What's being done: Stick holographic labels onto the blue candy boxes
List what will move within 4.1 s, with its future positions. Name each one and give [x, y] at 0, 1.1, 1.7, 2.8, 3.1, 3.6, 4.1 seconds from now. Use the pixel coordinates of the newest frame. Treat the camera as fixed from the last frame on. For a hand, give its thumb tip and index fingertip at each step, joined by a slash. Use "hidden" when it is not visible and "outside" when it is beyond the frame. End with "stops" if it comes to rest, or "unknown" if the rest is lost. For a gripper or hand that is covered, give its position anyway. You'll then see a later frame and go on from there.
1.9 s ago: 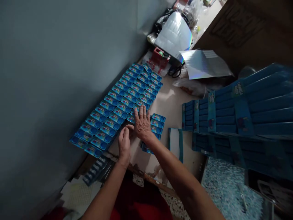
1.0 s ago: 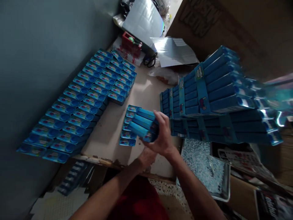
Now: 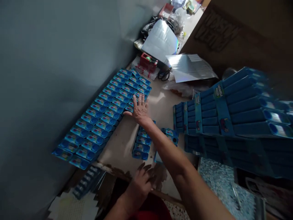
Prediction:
bunch of three blue candy boxes: [133, 107] [161, 171] [163, 157] stops
left hand: [152, 181]/[157, 178] [145, 170]/[147, 167] [163, 174]/[159, 158] [154, 159]/[159, 153] [165, 144]/[168, 134] [129, 126]/[135, 121] [144, 113]/[148, 107]
right hand: [126, 111]/[136, 96] [162, 186]/[161, 176] [163, 167]/[158, 160] [180, 145]/[180, 138] [174, 144]/[173, 136] [171, 106]/[171, 100] [265, 52]/[255, 55]

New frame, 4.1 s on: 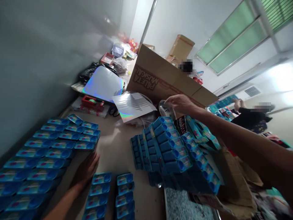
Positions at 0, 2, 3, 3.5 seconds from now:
left hand: [96, 163]/[101, 155] [92, 171]/[97, 164] [131, 193]/[128, 176] [131, 191]/[127, 174]

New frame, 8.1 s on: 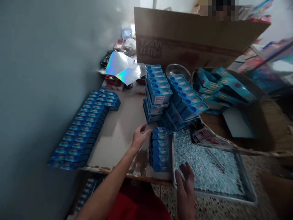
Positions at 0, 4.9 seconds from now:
right hand: [171, 172]/[180, 161] [216, 108]/[215, 106]

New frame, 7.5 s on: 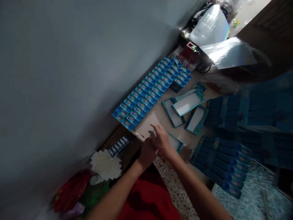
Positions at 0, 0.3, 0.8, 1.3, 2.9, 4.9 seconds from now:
teal cardboard display tray: [172, 142] [172, 142] [172, 142] [172, 142] [158, 138] [157, 133]
bunch of three blue candy boxes: [131, 122] [131, 122] [134, 122] [149, 137] [169, 130] [167, 125]
bunch of three blue candy boxes: [141, 109] [141, 109] [141, 109] [141, 109] [141, 109] [152, 145]
left hand: [156, 146]/[157, 145] [124, 124]/[123, 121] [129, 119]/[131, 118] [133, 142]/[132, 138] [151, 136]/[152, 133] [142, 140]/[142, 136]
right hand: [152, 131]/[152, 124] [129, 125]/[135, 115] [127, 129]/[133, 115] [144, 145]/[158, 128] [165, 136]/[175, 122] [149, 156]/[150, 143]

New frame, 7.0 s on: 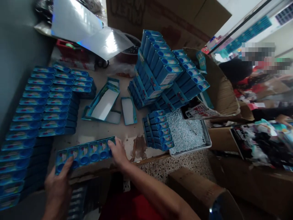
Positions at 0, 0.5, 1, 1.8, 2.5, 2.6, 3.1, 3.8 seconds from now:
teal cardboard display tray: [105, 104] [105, 104] [107, 112] [94, 156] [94, 155] [94, 153] [92, 157] [91, 157]
teal cardboard display tray: [87, 161] [166, 136] [158, 131] stops
bunch of three blue candy boxes: [101, 150] [173, 116] [168, 116] stops
bunch of three blue candy boxes: [71, 158] [180, 142] [176, 137] stops
bunch of three blue candy boxes: [55, 124] [55, 124] [55, 124] [56, 128] [60, 130] [59, 126] [89, 143] [91, 141]
right hand: [109, 141]/[114, 137] [185, 146]/[178, 142] [128, 160]/[126, 152] [58, 139]/[49, 121] [62, 137]/[47, 119] [62, 140]/[50, 119] [88, 151]/[74, 138] [60, 118]/[54, 101]

